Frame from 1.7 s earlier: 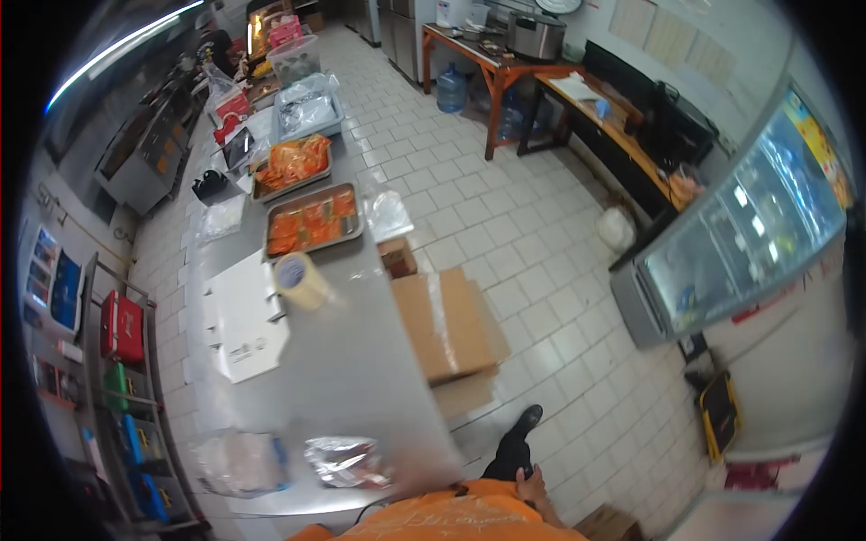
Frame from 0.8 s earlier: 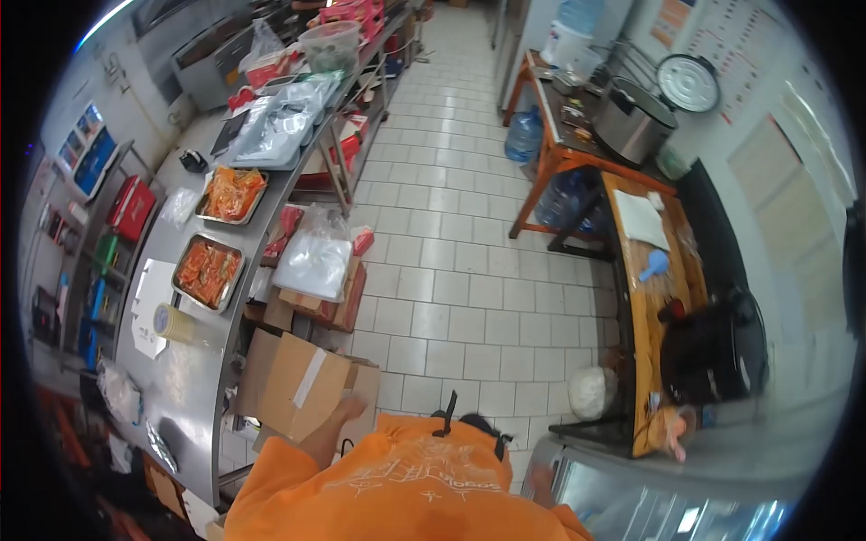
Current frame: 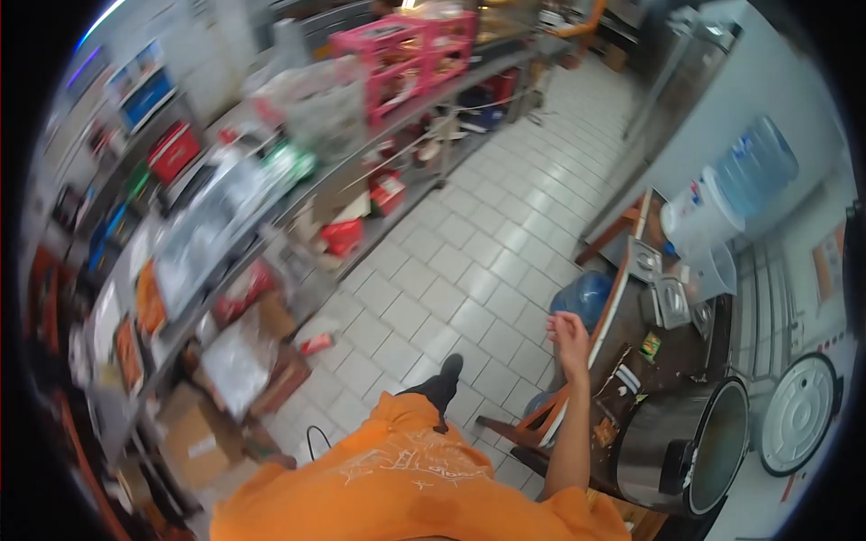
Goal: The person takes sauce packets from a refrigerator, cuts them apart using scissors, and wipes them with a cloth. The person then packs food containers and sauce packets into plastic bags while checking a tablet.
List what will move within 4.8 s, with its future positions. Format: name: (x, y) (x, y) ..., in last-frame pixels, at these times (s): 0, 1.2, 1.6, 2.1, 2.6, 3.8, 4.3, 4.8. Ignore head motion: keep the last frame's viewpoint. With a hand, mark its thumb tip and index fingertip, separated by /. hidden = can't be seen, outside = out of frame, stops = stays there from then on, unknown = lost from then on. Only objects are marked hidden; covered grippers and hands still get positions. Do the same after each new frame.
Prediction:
left hand: (312, 437)/(307, 440) (529, 139)/(526, 141) (579, 73)/(578, 76) (578, 81)/(573, 82) (665, 52)/(666, 53) (636, 61)/(637, 63) (676, 53)/(678, 54) (676, 54)/(678, 57)
right hand: (559, 320)/(556, 317) (613, 171)/(614, 175) (621, 142)/(620, 144) (638, 74)/(637, 75) (652, 73)/(653, 75) (630, 33)/(627, 31) (689, 58)/(692, 62) (689, 54)/(691, 57)

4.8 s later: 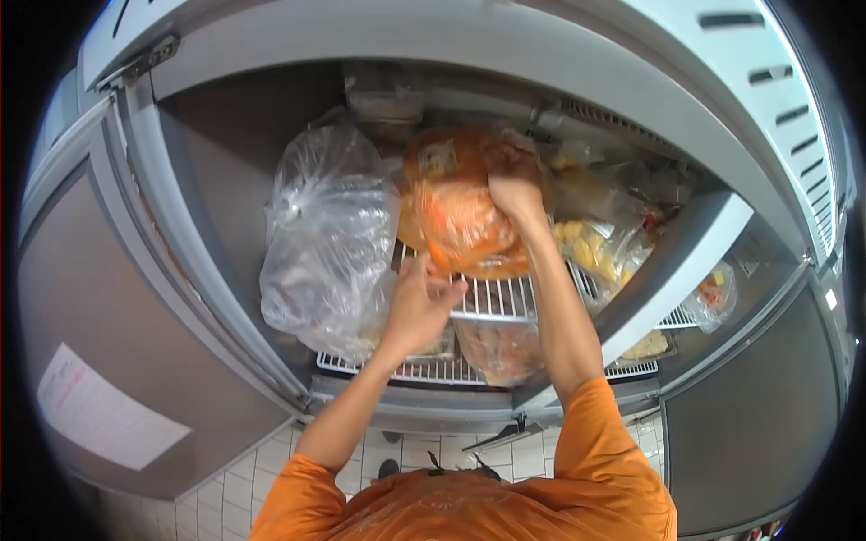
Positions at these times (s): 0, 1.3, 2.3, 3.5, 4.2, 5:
stainless refrigerator door with paper checklist: (129, 345) (129, 345) (129, 345) (129, 345) (129, 345) (146, 372)
large plastic bag of orange sauce packets: (474, 210) (478, 251) (481, 250) (509, 219) stops
strip of orange sauce packets: (457, 216) (463, 159) (455, 169) (477, 294) (367, 446) outside
left hand: (461, 282)/(438, 260) (428, 210)/(432, 179) (409, 237)/(421, 201) (481, 318)/(477, 291) (351, 495)/(340, 472) outside
right hand: (480, 148)/(482, 152) (485, 224)/(515, 219) (475, 151)/(474, 147) (532, 217)/(511, 226) (400, 409)/(394, 386) unknown

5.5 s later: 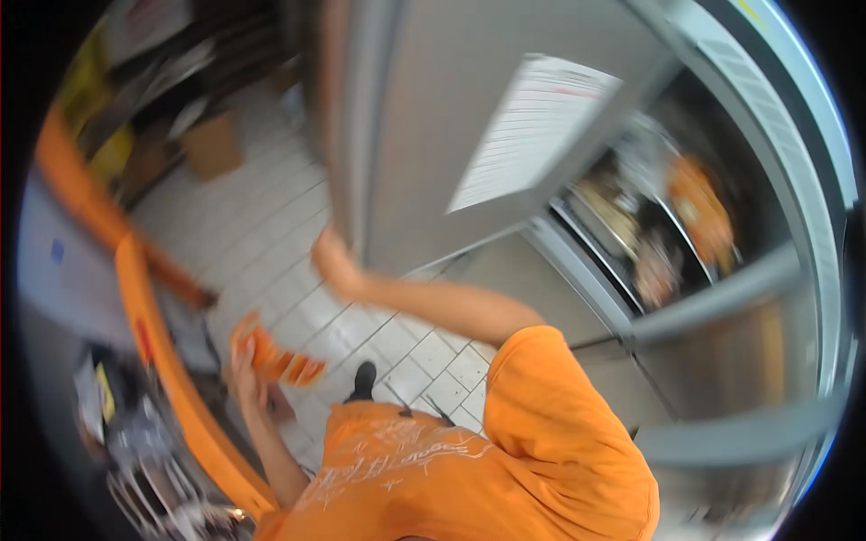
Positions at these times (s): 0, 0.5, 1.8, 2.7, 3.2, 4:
stainless refrigerator door with paper checklist: (494, 128) (665, 257) hidden hidden hidden hidden
strip of orange sauce packets: (271, 356) (515, 406) (703, 510) (722, 527) (725, 524) (732, 540)
left hand: (254, 339)/(249, 324) (509, 401)/(517, 386) (709, 505)/(706, 506) (726, 524)/(723, 524) (727, 523)/(726, 521) (734, 540)/(733, 539)
right hand: (338, 250)/(337, 238) (581, 403)/(582, 403) outside outside outside outside

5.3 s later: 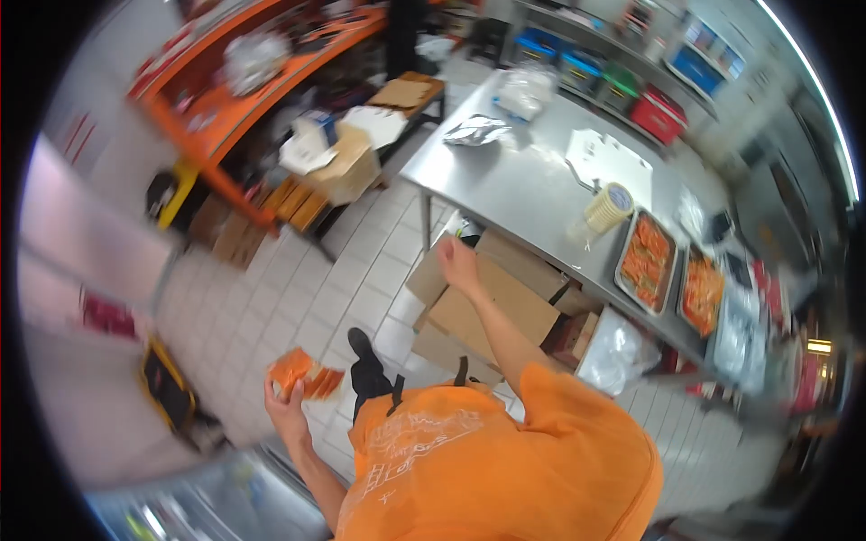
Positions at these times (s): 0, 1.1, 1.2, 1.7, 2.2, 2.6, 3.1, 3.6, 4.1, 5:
strip of orange sauce packets: (302, 375) (467, 47) (473, 48) (497, 18) (542, 25) (584, 36) (646, 70) (703, 126) (747, 174) (783, 249)
left hand: (301, 382)/(276, 365) (460, 46)/(469, 46) (468, 43)/(478, 46) (501, 19)/(506, 21) (546, 29)/(547, 30) (586, 37)/(588, 38) (650, 68)/(654, 73) (700, 125)/(702, 130) (748, 181)/(749, 180) (788, 250)/(784, 253)
right hand: (441, 249)/(444, 244) (468, 49)/(467, 53) (479, 47)/(478, 51) (506, 20)/(505, 22) (553, 29)/(552, 30) (593, 37)/(591, 40) (654, 75)/(646, 78) (704, 124)/(703, 126) (751, 180)/(749, 181) (795, 302)/(793, 305)

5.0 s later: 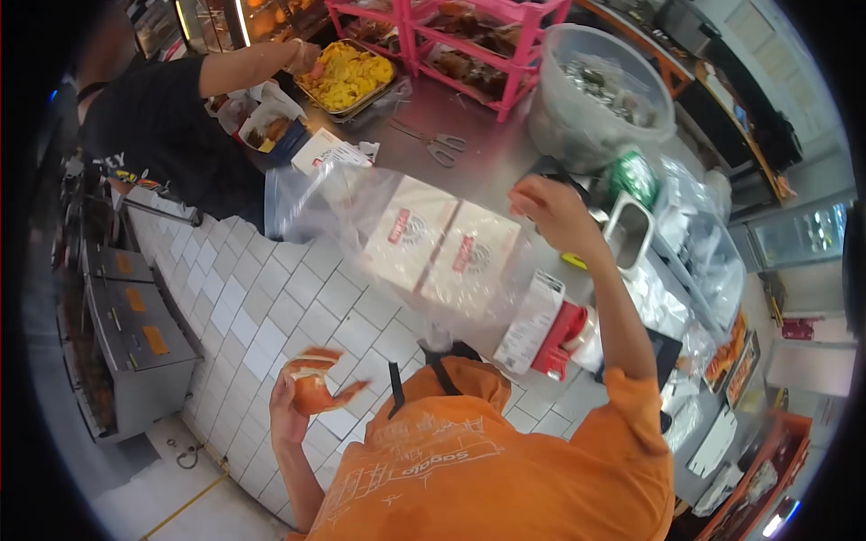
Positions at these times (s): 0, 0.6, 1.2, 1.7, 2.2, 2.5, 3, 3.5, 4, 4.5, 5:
strip of orange sauce packets: (318, 383) (221, 262) (173, 264) (169, 278) (202, 304) (215, 306) (202, 304) (199, 303) (216, 321) (246, 326) (221, 316)
grey-handled scissors: (433, 142) (438, 149) (170, 212) (204, 247) (188, 212) (206, 241) (231, 275) (237, 325) (260, 322) (261, 328) (446, 104)
left hand: (291, 373)/(300, 363) (199, 276)/(200, 239) (157, 267)/(157, 228) (162, 305)/(145, 243) (222, 340)/(181, 270) (188, 297)/(210, 282) (182, 294)/(189, 280) (206, 326)/(196, 293) (219, 330)/(209, 289) (250, 341)/(254, 304) (215, 346)/(232, 295)
right hand: (517, 200)/(518, 197) (459, 169)/(462, 162) (274, 248)/(285, 196) (218, 308)/(228, 289) (195, 277)/(215, 251) (224, 316)/(231, 291) (243, 316)/(268, 311) (264, 356)/(296, 350) (284, 358)/(310, 349) (262, 354)/(303, 358) (472, 142)/(479, 143)

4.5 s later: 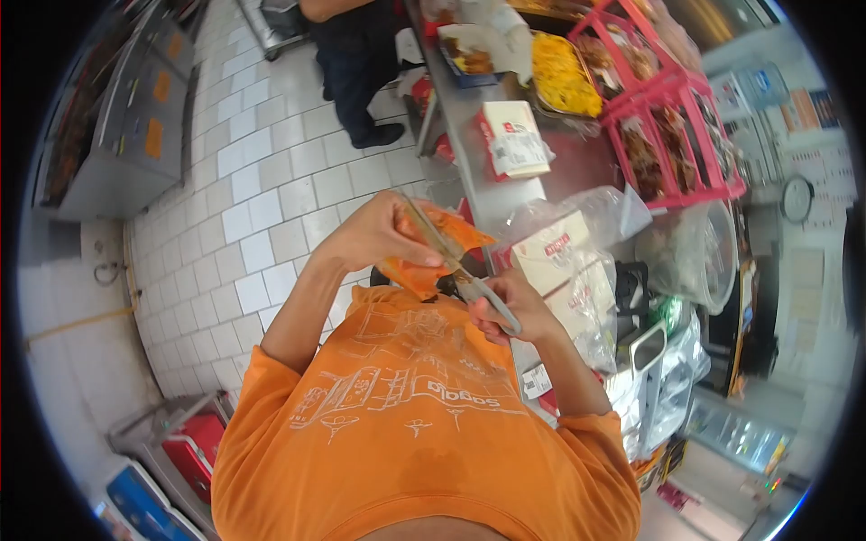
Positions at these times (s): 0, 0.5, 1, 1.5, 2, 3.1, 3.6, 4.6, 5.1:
strip of orange sauce packets: (430, 246) (429, 224) (635, 120) (784, 265) (722, 272) (686, 303) (708, 285) (701, 284) (673, 298)
grey-handled scissors: (453, 264) (661, 209) (616, 234) hidden hidden hidden hidden hidden hidden
left hand: (434, 270)/(452, 231) (413, 256)/(443, 206) (698, 138)/(625, 46) (830, 187)/(810, 178) (713, 260)/(719, 248) (690, 297)/(720, 278) (700, 318)/(742, 250) (700, 335)/(744, 257) (670, 333)/(747, 294)
right hand: (472, 302)/(484, 320) (655, 245)/(652, 245) (651, 205)/(650, 208) (812, 260)/(807, 238) (749, 276)/(742, 260) (717, 292)/(715, 284) (711, 299)/(723, 277) (683, 304)/(673, 279) (662, 299)/(660, 282)

